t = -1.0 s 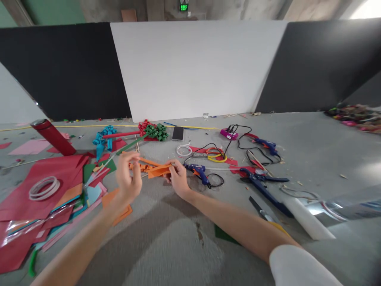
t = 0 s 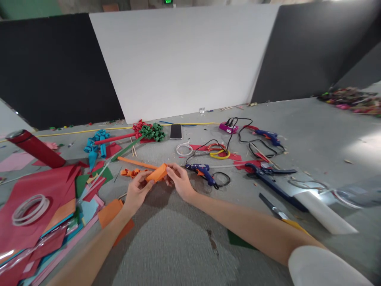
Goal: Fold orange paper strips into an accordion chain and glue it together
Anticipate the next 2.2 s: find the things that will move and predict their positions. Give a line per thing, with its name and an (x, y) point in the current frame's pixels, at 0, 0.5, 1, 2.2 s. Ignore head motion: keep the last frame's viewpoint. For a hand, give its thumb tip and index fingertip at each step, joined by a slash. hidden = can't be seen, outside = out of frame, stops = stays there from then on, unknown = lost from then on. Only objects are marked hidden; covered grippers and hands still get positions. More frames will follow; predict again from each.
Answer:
left hand: (154, 180)/(152, 173) (157, 183)/(155, 175) (156, 181)/(158, 187) (159, 184)/(158, 189)
right hand: (169, 166)/(165, 167) (165, 170)/(167, 176) (160, 175)/(160, 178) (163, 172)/(163, 177)

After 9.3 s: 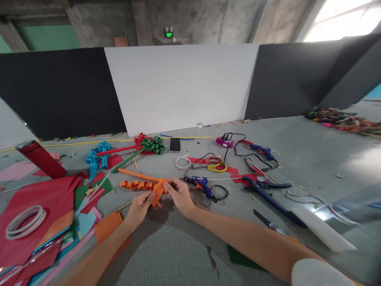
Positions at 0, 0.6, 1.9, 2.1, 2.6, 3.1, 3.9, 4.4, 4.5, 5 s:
blue hot glue gun with orange trigger: (200, 182) (200, 182) (200, 182) (200, 182) (200, 182) (200, 182) (200, 182) (197, 176) stops
left hand: (157, 192)/(161, 204) (160, 197)/(164, 211) (152, 195)/(154, 186) (152, 193)/(155, 187) (150, 194)/(154, 186) (152, 193)/(154, 188) (149, 192)/(153, 183) (150, 192)/(149, 198) (148, 190)/(148, 197) (154, 192)/(152, 203)
right hand: (164, 183)/(164, 187) (166, 182)/(161, 191) (165, 182)/(169, 194) (164, 184)/(168, 195) (165, 183)/(168, 194) (164, 185)/(168, 196) (197, 183)/(206, 185) (198, 184)/(204, 182) (198, 181)/(203, 177) (192, 183)/(197, 182)

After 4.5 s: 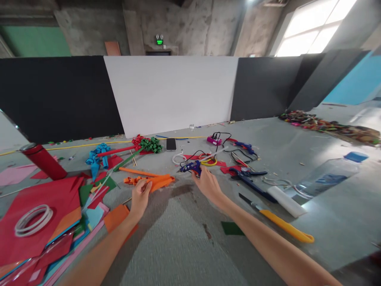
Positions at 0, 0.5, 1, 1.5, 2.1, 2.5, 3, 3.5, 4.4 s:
folded orange paper strip: (160, 183) (163, 186) (171, 194) (173, 194) (173, 195) (172, 194) (170, 192) (168, 190) (165, 187)
blue hot glue gun with orange trigger: (193, 167) (192, 166) (185, 173) (182, 176) (181, 176) (181, 176) (182, 174) (184, 173) (188, 169)
left hand: (152, 182)/(152, 188) (158, 183)/(156, 193) (164, 189)/(164, 198) (165, 191)/(166, 199) (166, 192)/(167, 199) (164, 191)/(165, 198) (162, 189)/(163, 196) (162, 188)/(161, 195) (159, 186)/(157, 193)
right hand: (194, 173)/(198, 169) (189, 173)/(194, 173) (187, 180)/(189, 179) (185, 182)/(184, 178) (185, 182)/(184, 177) (185, 182)/(184, 177) (187, 180)/(186, 175) (189, 179)/(186, 172) (193, 175)/(190, 168)

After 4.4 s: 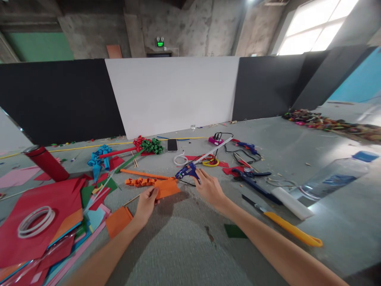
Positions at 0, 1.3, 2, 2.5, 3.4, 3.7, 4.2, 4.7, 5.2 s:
folded orange paper strip: (166, 188) (165, 187) (164, 187) (161, 185) (154, 179) (154, 180) (155, 181) (160, 181) (164, 181)
blue hot glue gun with orange trigger: (189, 170) (191, 169) (189, 172) (188, 174) (193, 169) (199, 163) (202, 167) stops
left hand: (160, 188)/(158, 195) (158, 186)/(156, 194) (157, 186)/(156, 195) (155, 185)/(155, 191) (150, 184)/(150, 187) (150, 184)/(150, 188) (151, 184)/(152, 189) (154, 186)/(153, 185) (158, 186)/(160, 191)
right hand: (194, 176)/(192, 169) (196, 176)/(196, 170) (195, 177)/(193, 171) (194, 179)/(192, 173) (198, 175)/(197, 169) (201, 170)/(203, 167) (203, 170)/(209, 165) (160, 191)/(159, 181) (164, 189)/(162, 184)

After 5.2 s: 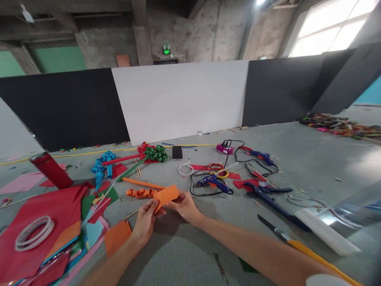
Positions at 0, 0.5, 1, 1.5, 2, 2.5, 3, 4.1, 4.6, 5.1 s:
right hand: (165, 206)/(164, 199) (167, 205)/(164, 198) (168, 199)/(165, 196) (167, 200)/(164, 196) (168, 197)/(166, 196) (168, 198)/(165, 197) (169, 195)/(167, 198) (173, 190)/(172, 193) (173, 190)/(172, 193) (175, 188)/(173, 191)

